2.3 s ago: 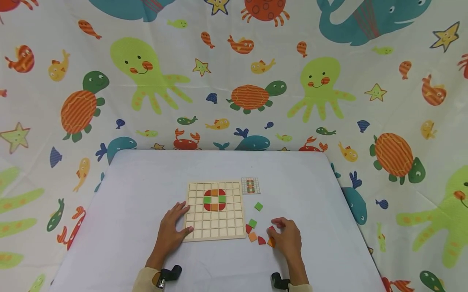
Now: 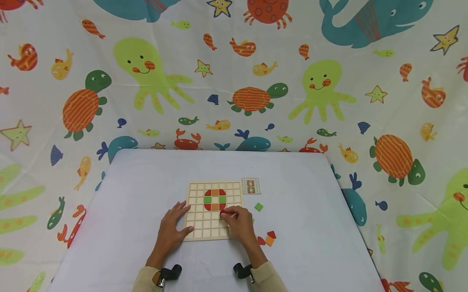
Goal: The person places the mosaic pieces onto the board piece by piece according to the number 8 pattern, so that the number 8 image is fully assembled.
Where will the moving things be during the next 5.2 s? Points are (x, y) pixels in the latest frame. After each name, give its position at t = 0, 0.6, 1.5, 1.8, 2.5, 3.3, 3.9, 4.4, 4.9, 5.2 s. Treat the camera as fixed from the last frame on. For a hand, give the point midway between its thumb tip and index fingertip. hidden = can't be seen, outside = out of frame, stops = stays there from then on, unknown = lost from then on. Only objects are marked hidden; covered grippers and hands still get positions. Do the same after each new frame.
red quarter-circle tile: (223, 215) (209, 215) stops
orange square tile: (253, 237) (253, 237) (253, 237) (253, 237) (253, 237) (253, 237) (252, 236) (252, 235) (241, 227) (224, 219)
right hand: (217, 213) (205, 212) (203, 215) (210, 213) (248, 211) (252, 225) (249, 237) (249, 236) (237, 228) (220, 220)

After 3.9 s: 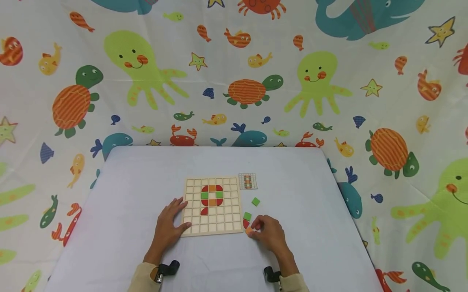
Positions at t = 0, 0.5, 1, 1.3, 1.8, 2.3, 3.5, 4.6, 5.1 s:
orange square tile: (249, 231) (250, 230) (238, 223) (222, 215) (214, 210) stops
red quarter-circle tile: (246, 223) (246, 223) (246, 223) (246, 223) (246, 223) (246, 223) (246, 221) (253, 218) (239, 212)
right hand: (247, 233) (246, 232) (235, 224) (218, 217) (209, 211) (208, 211) (241, 222) (250, 220) (236, 215)

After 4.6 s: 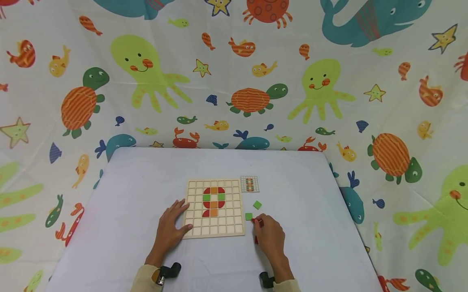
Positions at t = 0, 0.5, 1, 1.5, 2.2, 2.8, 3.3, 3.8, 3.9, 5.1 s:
red quarter-circle tile: (254, 221) (240, 215) (227, 215) (221, 213) stops
green square tile: (257, 205) (257, 205) (257, 205) (257, 205) (257, 205) (258, 203) (252, 206) (231, 214) (224, 216) (209, 220)
right hand: (251, 223) (238, 218) (223, 215) (218, 213) (233, 210) (256, 204) (248, 206) (227, 213) (221, 215) (207, 219)

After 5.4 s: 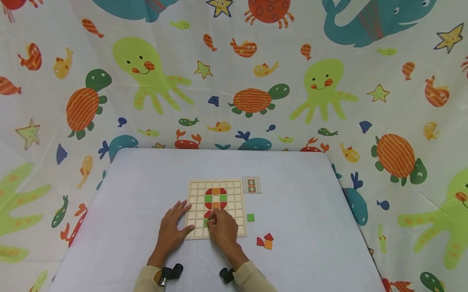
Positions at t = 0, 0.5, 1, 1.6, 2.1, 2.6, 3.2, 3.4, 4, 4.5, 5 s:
green square tile: (250, 217) (250, 217) (251, 217) (246, 214) (227, 221) stops
red quarter-circle tile: (260, 242) (260, 242) (260, 242) (260, 242) (260, 242) (260, 242) (260, 241) (260, 240) (260, 239) (259, 230) (241, 230)
right hand: (203, 222) (218, 219) (246, 218) (243, 215) (223, 220) (220, 220) (232, 223) (245, 226) (254, 240) (252, 232) (237, 228)

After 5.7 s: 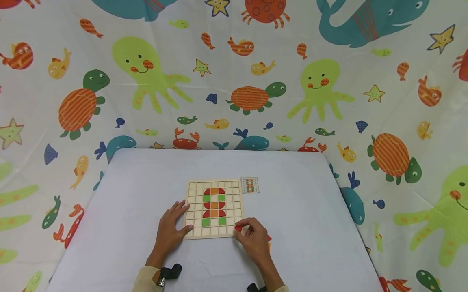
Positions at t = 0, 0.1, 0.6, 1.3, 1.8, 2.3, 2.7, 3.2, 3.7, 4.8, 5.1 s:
red quarter-circle tile: (238, 229) (238, 230) (229, 232) (213, 230) (209, 231) (206, 231) stops
orange square tile: (269, 246) (269, 246) (269, 246) (269, 246) (269, 246) (269, 246) (269, 246) (268, 246) (266, 245) (215, 231) (213, 229)
right hand: (231, 229) (229, 230) (223, 229) (209, 230) (205, 231) (200, 231) (211, 230) (254, 236) (264, 247) (211, 230) (208, 229)

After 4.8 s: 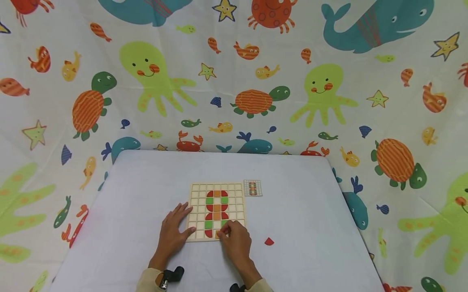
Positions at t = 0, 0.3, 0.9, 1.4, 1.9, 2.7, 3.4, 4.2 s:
red quarter-circle tile: (269, 242) (269, 242) (269, 242) (269, 241) (270, 241) (257, 239) (251, 239) (247, 236)
right hand: (215, 233) (212, 232) (212, 235) (248, 235) (264, 240) (251, 241) (246, 241) (243, 239)

